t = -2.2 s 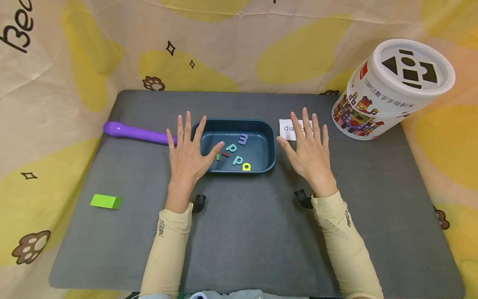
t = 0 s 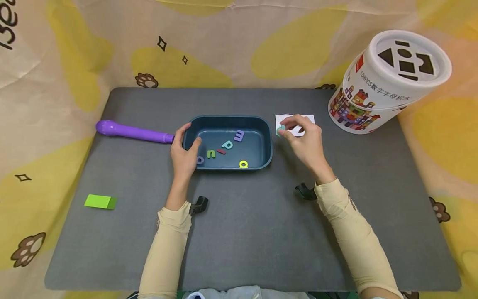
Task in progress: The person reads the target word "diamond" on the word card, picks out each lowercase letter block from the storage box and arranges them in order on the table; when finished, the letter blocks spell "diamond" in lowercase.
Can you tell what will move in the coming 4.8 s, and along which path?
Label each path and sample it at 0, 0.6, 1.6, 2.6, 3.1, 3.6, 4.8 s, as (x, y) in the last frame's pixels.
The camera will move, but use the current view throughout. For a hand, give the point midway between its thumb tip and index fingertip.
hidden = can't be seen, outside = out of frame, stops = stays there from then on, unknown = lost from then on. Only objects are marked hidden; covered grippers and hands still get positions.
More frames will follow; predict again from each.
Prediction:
teal letter d: (281, 130) (281, 156) hidden (278, 158) stops
red letter i: (221, 152) (221, 152) (221, 152) (222, 151) (245, 136) (294, 139) (286, 158)
right hand: (277, 128) (279, 153) (239, 144) (215, 149) (243, 140) (288, 141) (283, 152)

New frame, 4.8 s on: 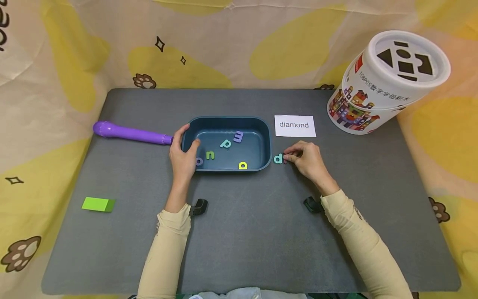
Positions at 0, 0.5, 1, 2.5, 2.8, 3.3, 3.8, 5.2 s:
yellow letter a: (243, 166) (243, 166) (243, 166) (233, 155) (236, 145) (284, 138) (293, 157) (294, 159)
right hand: (282, 153) (262, 137) (234, 158) (224, 158) (229, 149) (280, 137) (293, 155) (241, 141)

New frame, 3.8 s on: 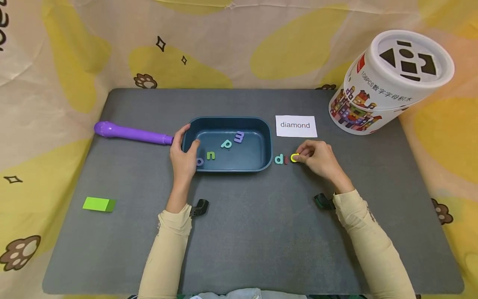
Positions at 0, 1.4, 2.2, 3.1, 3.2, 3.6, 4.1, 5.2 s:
purple letter m: (239, 137) (239, 137) hidden (240, 143) (239, 141) (253, 134) (297, 136) (306, 160)
right hand: (294, 155) (242, 141) (234, 143) (234, 144) (234, 141) (247, 135) (289, 136) (302, 160)

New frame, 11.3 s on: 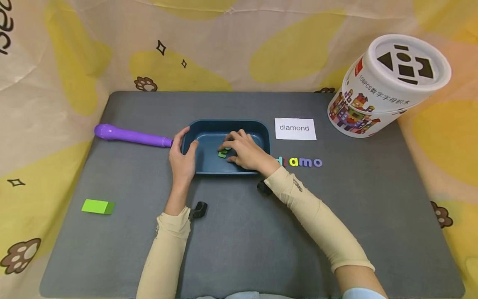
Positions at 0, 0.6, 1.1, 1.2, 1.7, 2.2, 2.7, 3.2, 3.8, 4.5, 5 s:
green letter n: (223, 154) (233, 153) (284, 134) (298, 135) (329, 147) (327, 162) stops
teal letter d: (227, 148) (227, 148) (227, 148) (227, 148) (227, 148) (227, 148) (227, 148) (227, 148) (226, 147) (234, 150) (286, 131)
right hand: (219, 156) (228, 154) (278, 137) (293, 137) (323, 149) (321, 163) (293, 141) (238, 143) (225, 149) (229, 151) (282, 132)

